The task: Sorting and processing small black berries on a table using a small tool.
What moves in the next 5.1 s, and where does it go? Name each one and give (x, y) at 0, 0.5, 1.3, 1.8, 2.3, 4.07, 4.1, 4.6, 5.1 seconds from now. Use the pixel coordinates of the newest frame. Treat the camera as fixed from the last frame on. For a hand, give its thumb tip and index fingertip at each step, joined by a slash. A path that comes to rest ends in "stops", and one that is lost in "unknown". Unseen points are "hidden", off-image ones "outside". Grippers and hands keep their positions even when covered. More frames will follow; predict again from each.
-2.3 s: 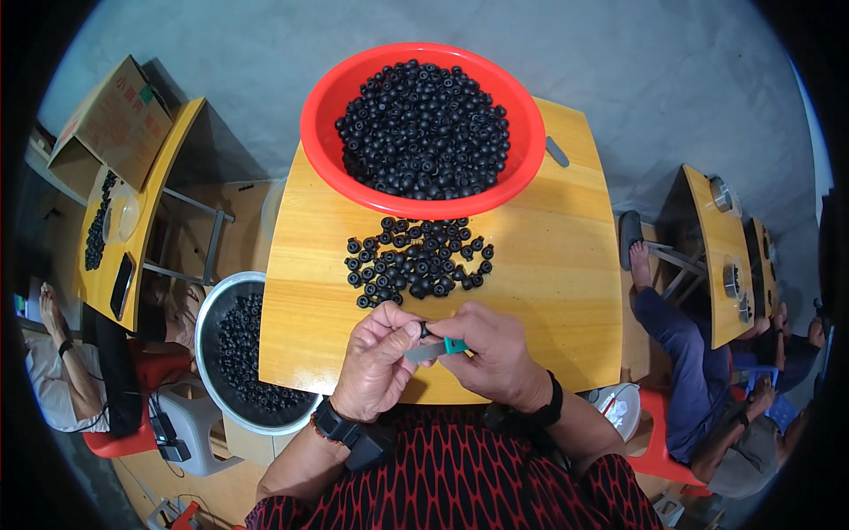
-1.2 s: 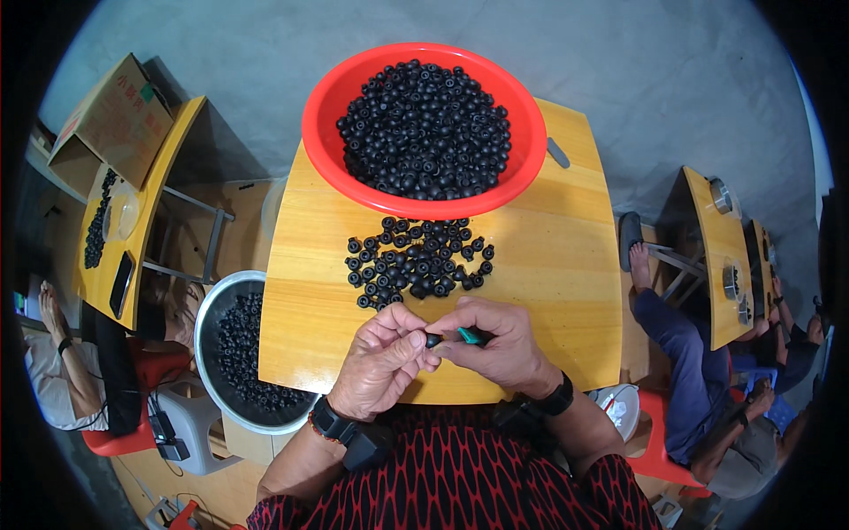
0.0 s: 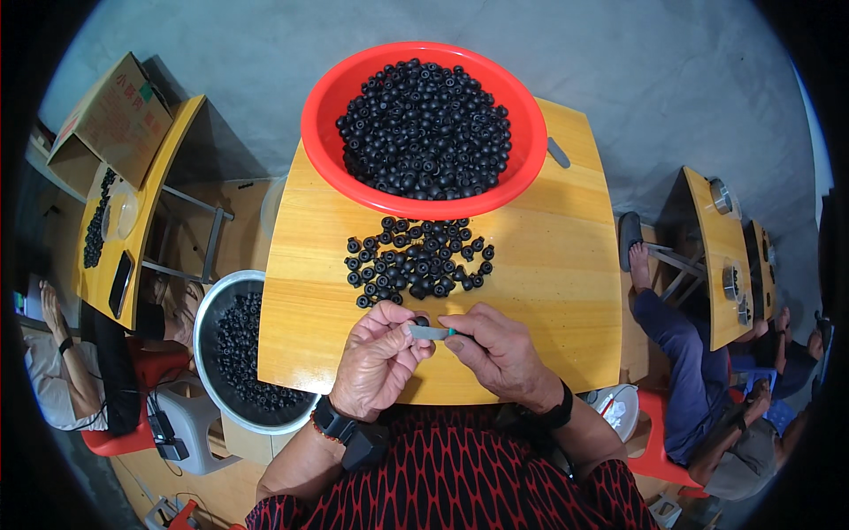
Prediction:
small knife with green handle: (442, 333) (469, 314) (498, 284) (496, 288) (445, 397) (480, 418) (485, 412) (449, 415) (447, 417)
small black berry: (421, 322) (414, 326) (263, 334) hidden hidden hidden hidden hidden hidden
small black berry: (478, 281) (478, 281) (478, 281) (482, 289) (420, 413) (435, 435) (433, 436) (422, 429) (420, 433)
left hand: (404, 329)/(404, 314) (398, 325)/(403, 316) (257, 337)/(252, 327) (231, 357)/(227, 349) (394, 395)/(394, 384) (422, 417)/(426, 411) (421, 418)/(425, 412) (408, 412)/(416, 404) (405, 416)/(411, 411)
right hand: (453, 343)/(447, 321) (463, 326)/(462, 299) (493, 289)/(490, 274) (485, 297)/(484, 283) (431, 406)/(428, 393) (453, 418)/(457, 411) (455, 414)/(461, 405) (457, 425)/(452, 408) (456, 423)/(451, 412)

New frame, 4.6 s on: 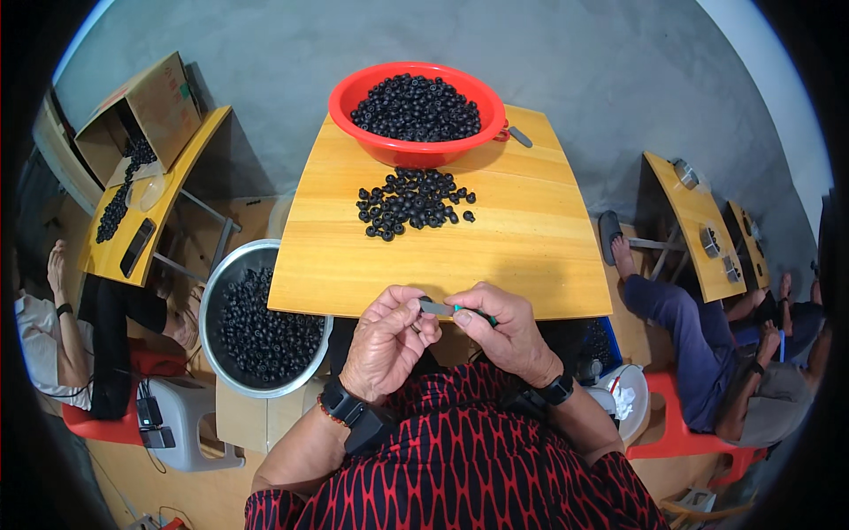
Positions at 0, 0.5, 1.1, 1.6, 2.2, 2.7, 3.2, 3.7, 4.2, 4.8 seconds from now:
small knife with green handle: (451, 310) (450, 312) (469, 280) (465, 314) (472, 316) (471, 315) (448, 307) (456, 294) (501, 221) (484, 235)
small black berry: (426, 301) (424, 302) (424, 313) (431, 309) (434, 309) (428, 304) (423, 298) (423, 302) (250, 272) hidden
small black berry: (468, 216) (468, 216) (468, 216) (468, 216) (468, 216) (468, 216) (468, 216) (468, 216) (468, 216) (466, 241)
left hand: (412, 303)/(419, 297) (409, 304)/(415, 302) (411, 307)/(413, 307) (419, 305)/(425, 302) (422, 309)/(430, 302) (415, 305)/(419, 301) (408, 301)/(413, 297) (410, 300)/(413, 296) (246, 272)/(242, 260) (255, 259)/(250, 251)
right hand: (460, 319)/(453, 304) (458, 318)/(452, 305) (474, 287)/(471, 278) (441, 323)/(441, 299) (446, 324)/(454, 309) (445, 325)/(450, 303) (451, 315)/(446, 301) (461, 304)/(458, 289) (490, 226)/(494, 217) (468, 248)/(470, 236)

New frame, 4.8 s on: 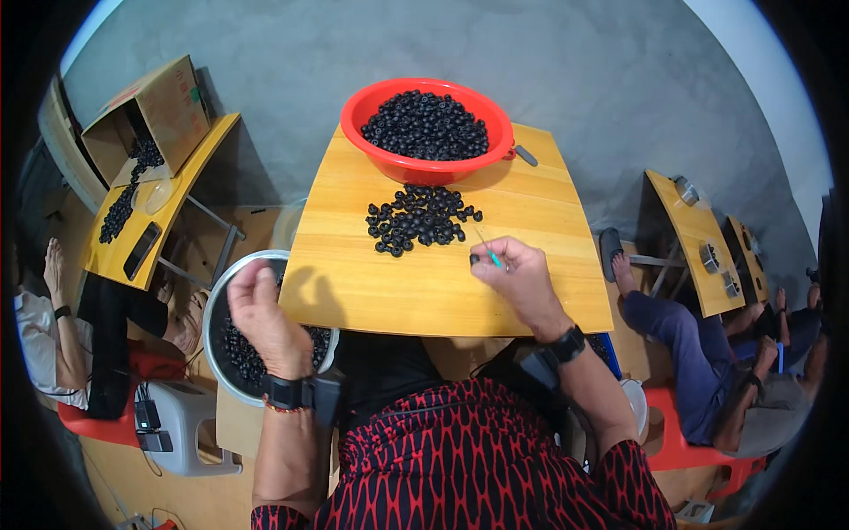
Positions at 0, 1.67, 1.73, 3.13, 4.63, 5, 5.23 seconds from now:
small knife with green handle: (491, 253) (484, 319) (488, 312) hidden (485, 336) stops
small black berry: (474, 258) (451, 333) (447, 330) (435, 319) (448, 327) (455, 330) (454, 336)
left hand: (263, 271)/(258, 263) (435, 331)/(443, 326) (432, 328)/(440, 324) (420, 319)/(426, 315) (432, 327)/(432, 325) (437, 329)/(436, 326) (435, 330)/(437, 331)
right hand: (476, 265)/(477, 254) (465, 331)/(465, 331) (471, 328)/(468, 326) unknown

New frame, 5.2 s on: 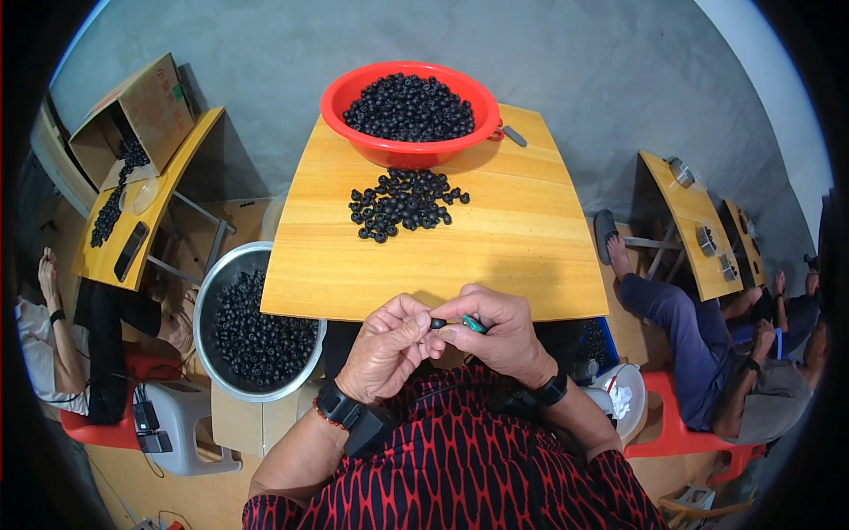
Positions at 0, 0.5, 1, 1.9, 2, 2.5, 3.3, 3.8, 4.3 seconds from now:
small knife with green handle: (467, 322) (454, 299) (441, 316) (451, 216) (461, 219) (449, 307) (461, 298) (461, 290) (443, 311)
small black berry: (436, 323) (423, 310) (419, 306) hidden hidden hidden hidden hidden hidden
small black berry: hidden hidden hidden (443, 215) (451, 220) (424, 311) (432, 318) (425, 312) (416, 302)
left hand: (420, 317)/(422, 318) (409, 311)/(411, 304) (403, 311)/(405, 300) (224, 289)/(216, 284) (229, 283)/(218, 277) (403, 298)/(418, 296) (419, 317)/(421, 313) (412, 312)/(420, 304) (403, 308)/(410, 297)
right hand: (445, 335)/(440, 314) (460, 309)/(450, 296) (449, 323)/(442, 304) (448, 226)/(455, 216) (451, 229)/(458, 221) (425, 321)/(427, 302) (444, 314)/(437, 312) (460, 299)/(444, 288) (446, 324)/(436, 298)

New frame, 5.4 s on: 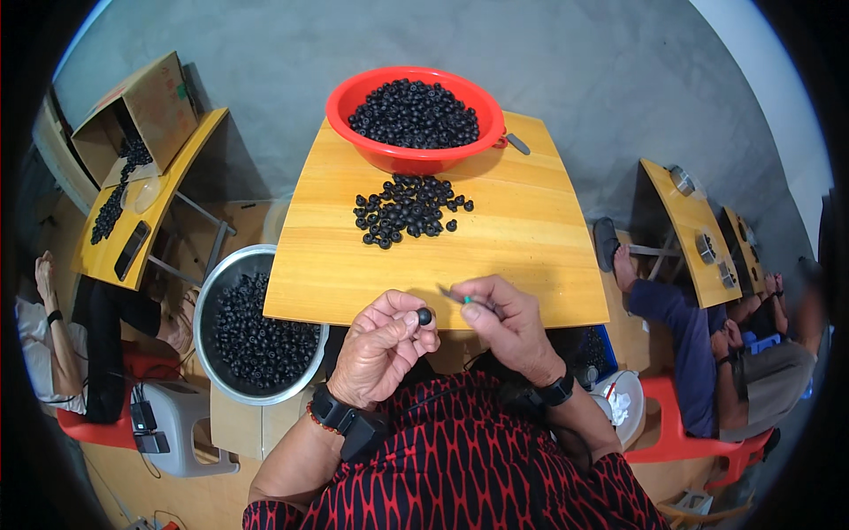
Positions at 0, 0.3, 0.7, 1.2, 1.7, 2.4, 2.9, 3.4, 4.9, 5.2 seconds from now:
small knife with green handle: (466, 299) (445, 323) (444, 322) (456, 304) (456, 320) (475, 311) (481, 249) (462, 224) (459, 321) (443, 309)
small black berry: (423, 315) (421, 314) (421, 313) (416, 313) (423, 315) (426, 315) (321, 278) hidden hidden hidden
small black berry: (451, 225) (451, 225) (451, 225) (451, 225) (451, 225) (451, 225) (451, 225) (452, 225) (424, 317) (410, 309)
left hand: (410, 314)/(416, 308) (405, 317)/(413, 307) (405, 315)/(410, 307) (404, 314)/(405, 307) (411, 314)/(417, 306) (414, 313)/(418, 309) (317, 280)/(314, 274) (218, 292)/(212, 290) (413, 311)/(418, 308) (401, 303)/(409, 301)
right hand: (469, 308)/(460, 293) (450, 332)/(444, 319) (450, 331)/(441, 312) (454, 318)/(447, 300) (443, 331)/(438, 305) (450, 322)/(451, 306) (462, 255)/(462, 244) (457, 236)/(456, 227) (438, 329)/(442, 313) (446, 319)/(442, 307)

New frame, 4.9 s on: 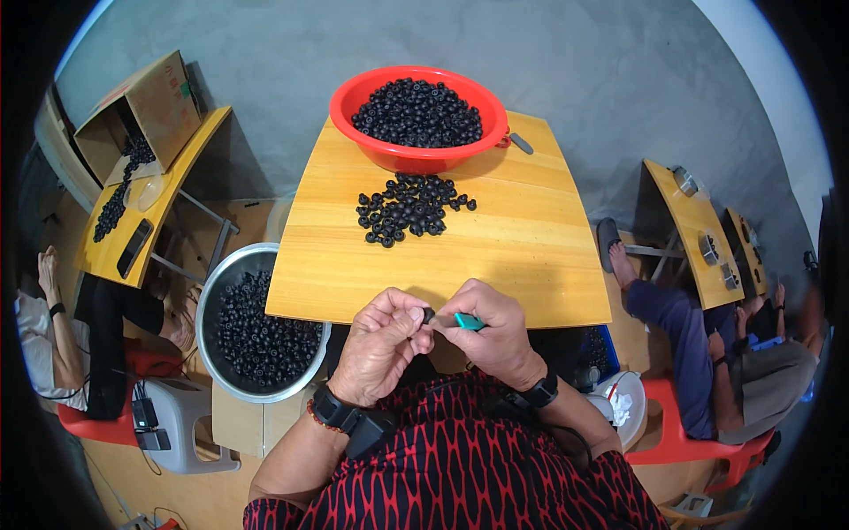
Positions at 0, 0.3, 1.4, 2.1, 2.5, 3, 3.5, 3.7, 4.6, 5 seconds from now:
small knife with green handle: (462, 321) (446, 308) (439, 311) (456, 320) (449, 338) (464, 319) (469, 269) (466, 227) (447, 253) (440, 284)
small black berry: (427, 315) (413, 307) (412, 309) (425, 312) (429, 314) (427, 313) (294, 274) hidden hidden hidden
small black berry: hidden hidden hidden hidden hidden hidden hidden hidden (438, 258) (417, 294)
left hand: (416, 310)/(421, 307) (404, 302)/(412, 299) (399, 308)/(403, 304) (413, 308)/(418, 305) (419, 312)/(421, 309) (417, 311)/(416, 305) (289, 275)/(287, 267) (231, 282)/(227, 271) (300, 264)/(298, 258) (407, 298)/(414, 290)
right hand: (440, 328)/(445, 312) (448, 318)/(445, 306) (447, 319)/(439, 309) (439, 329)/(436, 309) (441, 329)/(441, 319) (441, 328)/(440, 304) (446, 273)/(448, 268) (450, 231)/(452, 222) (441, 265)/(444, 256) (422, 301)/(422, 289)

